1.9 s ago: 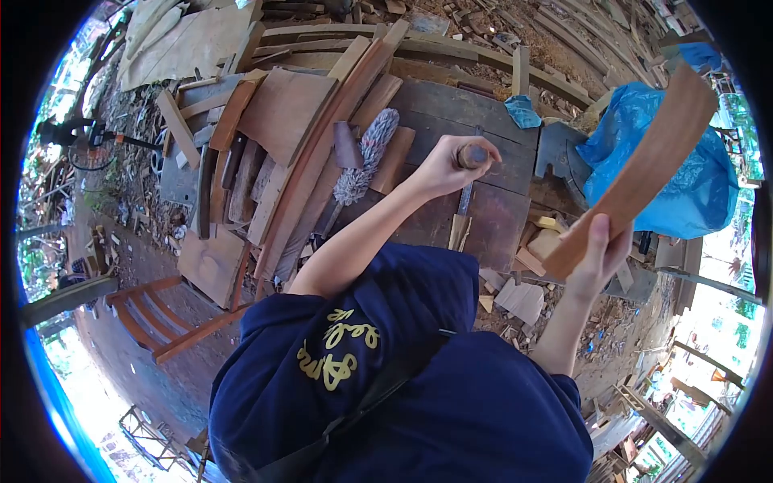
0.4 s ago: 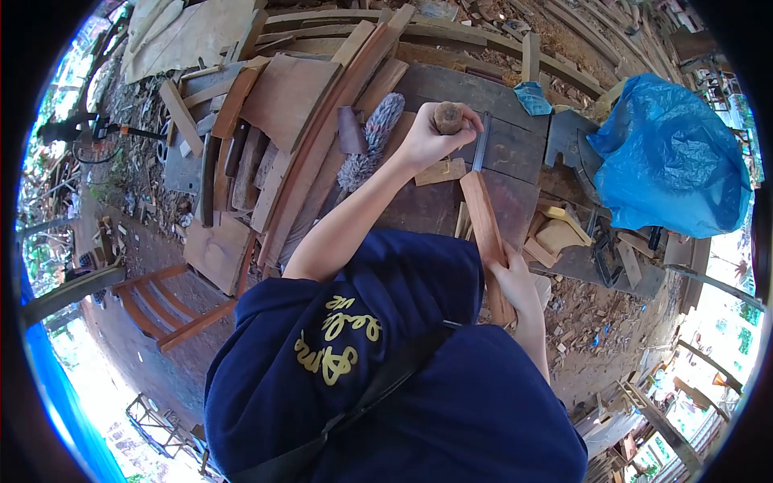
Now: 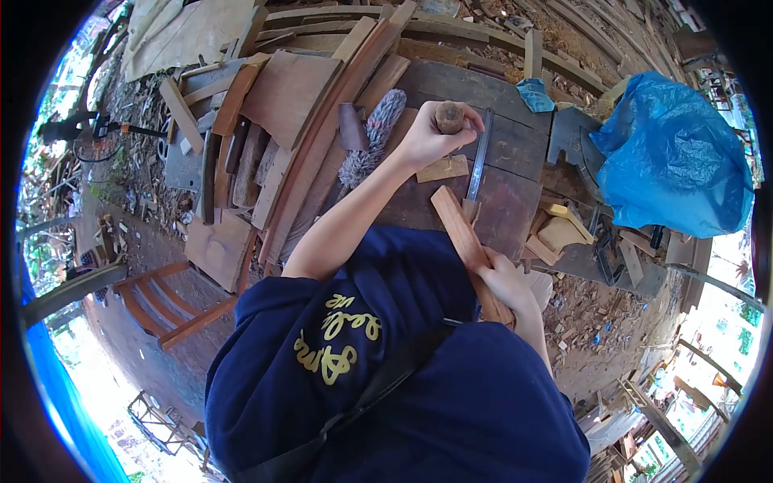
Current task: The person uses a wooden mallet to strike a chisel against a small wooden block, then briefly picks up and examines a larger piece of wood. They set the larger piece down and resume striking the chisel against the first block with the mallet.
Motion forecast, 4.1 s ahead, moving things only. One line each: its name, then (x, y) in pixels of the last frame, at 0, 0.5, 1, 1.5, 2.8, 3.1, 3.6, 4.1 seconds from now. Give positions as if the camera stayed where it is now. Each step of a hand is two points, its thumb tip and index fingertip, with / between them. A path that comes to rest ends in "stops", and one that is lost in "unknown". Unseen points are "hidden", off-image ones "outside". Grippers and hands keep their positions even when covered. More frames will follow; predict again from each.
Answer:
wooden-handled chisel: (449, 118) (449, 128) (454, 145) (443, 128) (471, 138) (476, 134) (485, 139) (483, 138)
long wooden slat mallet: (471, 250) (469, 250) (469, 250) (466, 237) (478, 234) (484, 233) (489, 232) (511, 217)
left hand: (475, 136)/(477, 132) (474, 147)/(477, 145) (474, 162)/(478, 160) (465, 146)/(471, 148) (475, 162)/(476, 161) (478, 159)/(480, 158) stops
right hand: (473, 264)/(474, 250) (475, 262)/(473, 248) (472, 262)/(472, 248) (467, 244)/(469, 234) (476, 239)/(473, 233) (483, 237)/(480, 232) (487, 235)/(485, 234) (504, 231)/(514, 215)

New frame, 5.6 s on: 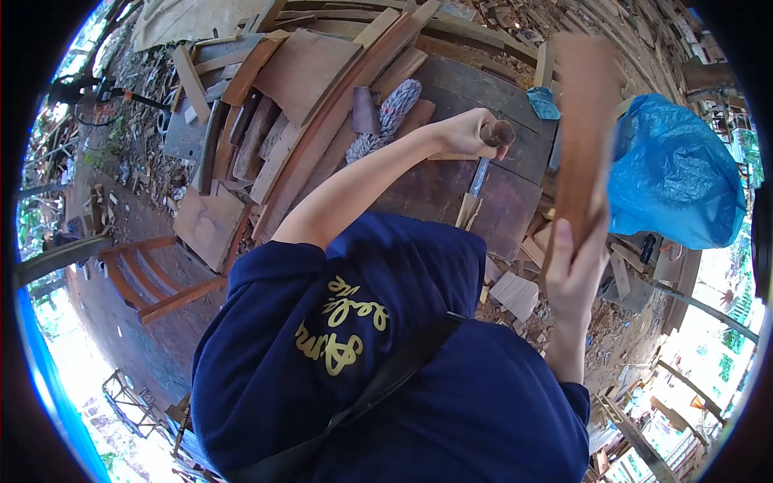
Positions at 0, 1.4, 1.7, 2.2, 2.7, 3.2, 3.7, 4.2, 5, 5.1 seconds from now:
long wooden slat mallet: (582, 151) (618, 174) (584, 154) (614, 158) (596, 147) (522, 155) (521, 152) (554, 144) (530, 149) (577, 144)
right hand: (557, 219)/(586, 180) (563, 224)/(593, 196) (563, 222)/(590, 192) (572, 215)/(601, 184) (551, 207)/(571, 174) (530, 203)/(547, 190) (526, 204)/(544, 201) (545, 207)/(561, 201) (524, 207)/(546, 215) (544, 209)/(559, 215)

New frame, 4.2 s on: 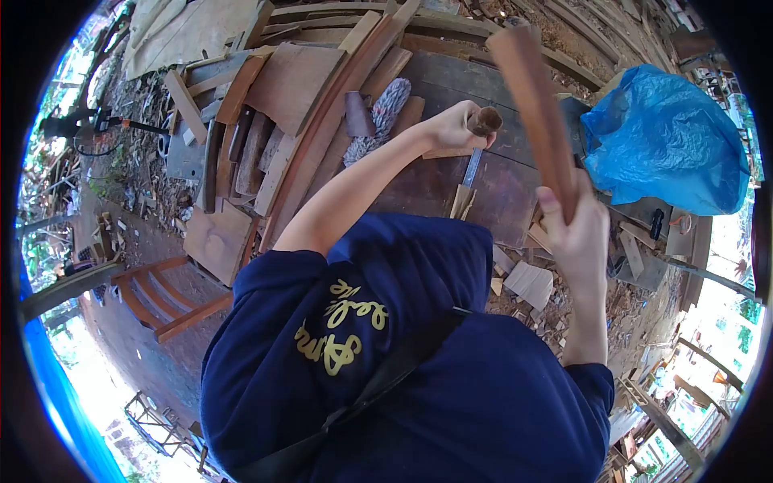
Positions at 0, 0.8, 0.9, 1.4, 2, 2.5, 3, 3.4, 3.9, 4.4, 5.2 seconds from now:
wooden-handled chisel: (483, 122) (481, 126) (484, 126) (483, 128) (475, 133) (476, 131) (475, 135) (475, 138) (487, 142) (477, 161) (493, 170)
long wooden slat mallet: (542, 123) (519, 131) (565, 120) (621, 136) (508, 144) (510, 165) (471, 163) stops
small pale wooden block: (447, 153) (447, 153) (447, 153) (447, 153) (447, 153) (447, 153) (445, 150) (443, 149) (442, 149) (442, 148) (435, 169)
left hand: (483, 146)/(484, 146) (484, 142)/(485, 142) (481, 149)/(484, 147) (483, 152)/(485, 151) (481, 154)/(484, 154) (475, 155)/(476, 153) (483, 156)/(486, 137) (431, 164)/(423, 139) (433, 163)/(426, 141) (433, 165)/(425, 143) (427, 182)/(432, 160)
right hand: (540, 188)/(558, 181) (520, 191)/(544, 197) (539, 189)/(556, 195) (559, 195)/(564, 197) (510, 194)/(530, 194) (498, 185)/(516, 193) (464, 133)/(473, 119) (479, 147)/(482, 138) (503, 145)/(505, 133) (501, 168)/(502, 166) (521, 182)/(514, 178)

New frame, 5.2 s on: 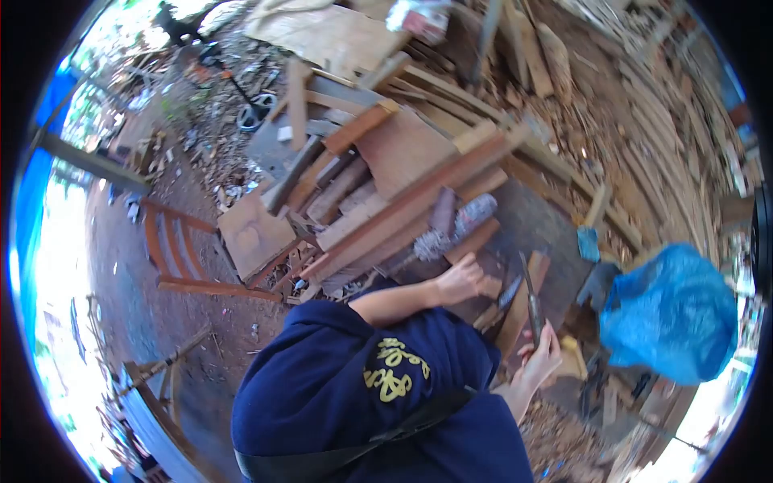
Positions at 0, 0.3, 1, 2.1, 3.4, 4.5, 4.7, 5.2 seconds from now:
wooden-handled chisel: (533, 307) (510, 282) (473, 259) (489, 269) (459, 254) (465, 255) (464, 251) (478, 231)
small pale wooden block: (487, 286) (465, 297) (435, 276) (437, 275) (387, 225) (394, 222) (392, 217) (393, 198)
left hand: (474, 293)/(487, 277) (455, 303)/(464, 288) (420, 288)/(430, 268) (423, 286)/(430, 268) (387, 241)/(376, 226) (392, 239)/(382, 226) (390, 235)/(380, 223) (389, 214)/(382, 201)
right hand: (550, 324)/(544, 319) (533, 299)/(527, 294) (500, 274)/(493, 268) (516, 285)/(508, 279) (494, 271)/(484, 264) (499, 273)/(490, 265) (502, 269)/(491, 260) (512, 259)/(502, 250)

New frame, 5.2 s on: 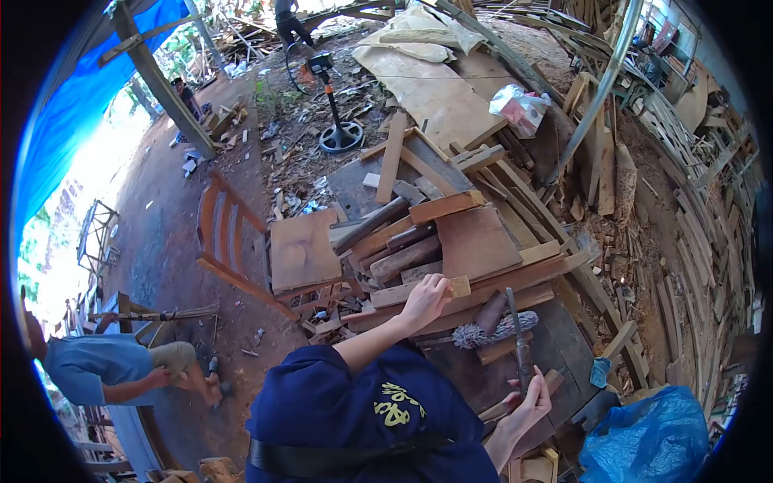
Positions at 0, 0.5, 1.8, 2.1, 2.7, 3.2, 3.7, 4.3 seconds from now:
wooden-handled chisel: (522, 345) (521, 344) (514, 366) (520, 383) (568, 394) (561, 407) (552, 415) (560, 401)
small pale wooden block: (457, 287) (463, 286) (458, 330) (471, 332) (509, 334) (522, 354) (523, 373) (523, 373)
left hand: (449, 301)/(447, 288) (457, 300)/(456, 284) (456, 336)/(448, 330) (467, 333)/(465, 326) (505, 344)/(506, 327) (512, 363)/(518, 344) (511, 377)/(517, 362) (506, 378)/(519, 362)
right hand: (540, 376)/(534, 366) (540, 371)/(533, 363) (532, 393)/(529, 383) (533, 404)/(534, 395) (584, 426)/(584, 421) (575, 430)/(582, 424) (552, 421)/(561, 419) (551, 395)/(558, 392)

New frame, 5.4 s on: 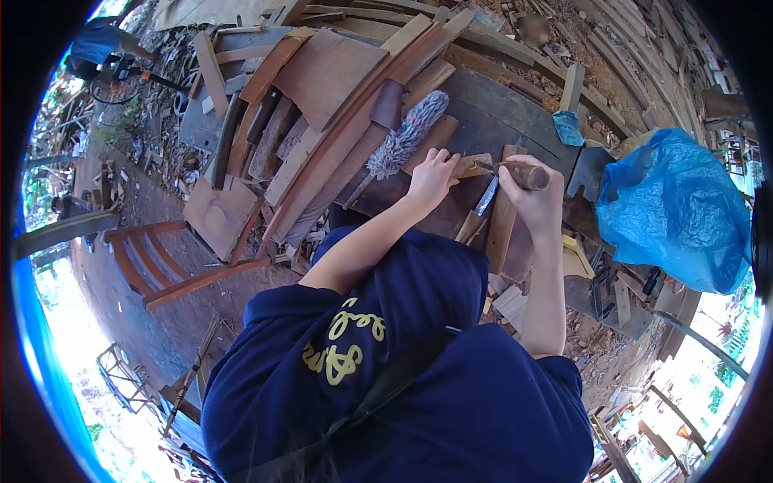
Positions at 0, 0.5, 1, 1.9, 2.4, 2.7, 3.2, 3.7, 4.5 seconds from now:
wooden-handled chisel: (519, 174) (520, 164) (519, 158) (513, 154) (511, 155) (505, 161) (513, 163) stops
long wooden slat mallet: (502, 217) (502, 217) (502, 217) (511, 208) (679, 229) (549, 189) (568, 174) (596, 175) (684, 219)
left hand: (456, 183)/(459, 156) (457, 182)/(459, 156) (499, 150)/(506, 117) (527, 184)/(538, 177) (523, 181)/(530, 179) (523, 182)/(537, 175) (514, 187)/(535, 175) (515, 187)/(533, 182) (522, 187)/(540, 182)
right hand: (503, 171)/(511, 162) (503, 163)/(506, 156) (497, 161)/(503, 161) (497, 222)/(515, 216) (613, 240)/(663, 228) (546, 242)/(587, 186) (553, 231)/(599, 173) (564, 232)/(625, 179) (635, 253)/(670, 226)

